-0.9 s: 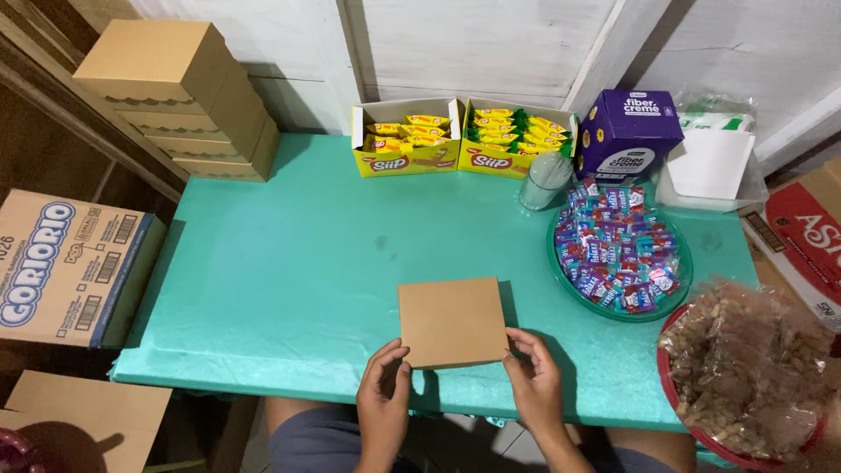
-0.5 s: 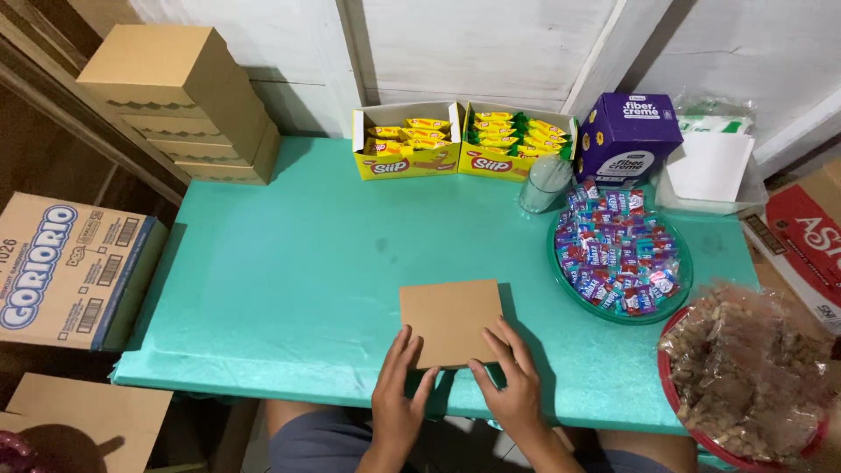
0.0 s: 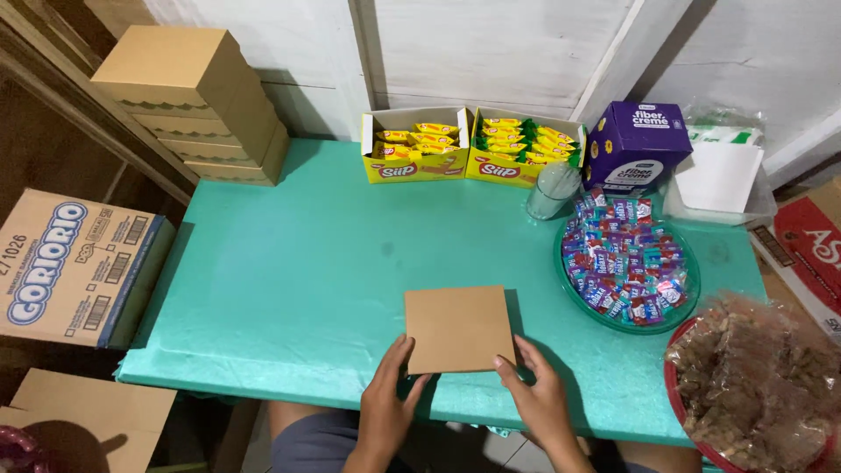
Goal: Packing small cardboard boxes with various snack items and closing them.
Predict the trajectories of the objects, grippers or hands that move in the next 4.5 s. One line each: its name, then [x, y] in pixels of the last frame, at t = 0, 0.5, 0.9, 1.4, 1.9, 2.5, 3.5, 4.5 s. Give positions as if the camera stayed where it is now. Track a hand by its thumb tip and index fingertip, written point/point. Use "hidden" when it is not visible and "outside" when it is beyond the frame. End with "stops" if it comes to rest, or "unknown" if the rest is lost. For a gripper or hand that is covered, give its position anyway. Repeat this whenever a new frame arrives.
small brown cardboard box: [457, 328] [409, 295] [409, 302] [405, 319] [329, 250] [299, 174] [311, 149] [298, 144]
left hand: [426, 379]/[409, 341] [368, 337]/[340, 301] [365, 331]/[364, 319] [354, 343]/[355, 327] [271, 313]/[270, 296] [302, 312]/[304, 302] [310, 311]/[311, 304] [308, 312]/[311, 304]
right hand: [498, 360]/[511, 337] [440, 321]/[460, 294] [443, 316]/[457, 300] [456, 331]/[461, 311] [364, 272]/[368, 251] [314, 194]/[339, 184] [328, 165]/[353, 150] [304, 174]/[319, 147]

